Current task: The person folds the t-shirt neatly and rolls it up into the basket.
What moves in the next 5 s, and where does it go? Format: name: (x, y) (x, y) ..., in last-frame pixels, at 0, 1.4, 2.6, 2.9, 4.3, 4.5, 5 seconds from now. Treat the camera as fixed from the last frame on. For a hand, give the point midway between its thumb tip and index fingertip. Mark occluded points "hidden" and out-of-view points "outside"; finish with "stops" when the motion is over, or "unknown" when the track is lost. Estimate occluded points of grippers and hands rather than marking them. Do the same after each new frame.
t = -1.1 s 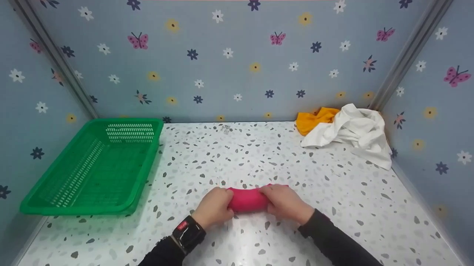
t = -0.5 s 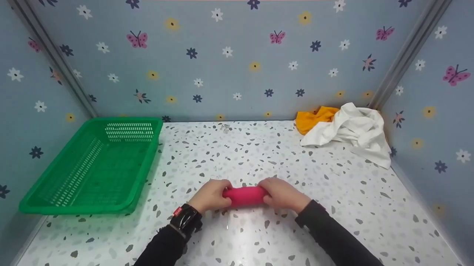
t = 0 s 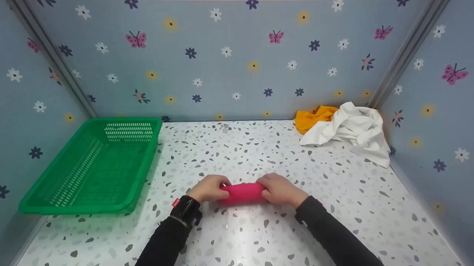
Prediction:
rolled pink t-shirt: (243, 194) (247, 191) (250, 193) (251, 193) (250, 198) (246, 194) (223, 177)
left hand: (223, 188) (234, 184) (244, 189) (245, 189) (243, 195) (236, 192) (212, 179)
right hand: (254, 184) (256, 182) (257, 183) (257, 183) (259, 183) (262, 177) (270, 175)

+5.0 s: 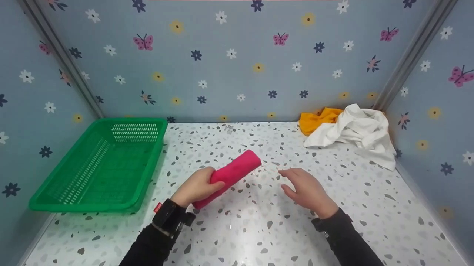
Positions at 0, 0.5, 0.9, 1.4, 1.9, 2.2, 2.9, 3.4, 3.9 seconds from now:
rolled pink t-shirt: (227, 177) (211, 169) (188, 157) (145, 148) (133, 154) (136, 158) (136, 166) (139, 170) hidden
left hand: (216, 179) (198, 170) (174, 158) (133, 148) (120, 154) (123, 161) (125, 170) (130, 169) unknown
right hand: (274, 176) (258, 177) (259, 169) (278, 163) (299, 163) (300, 167) (295, 176) (294, 182) unknown

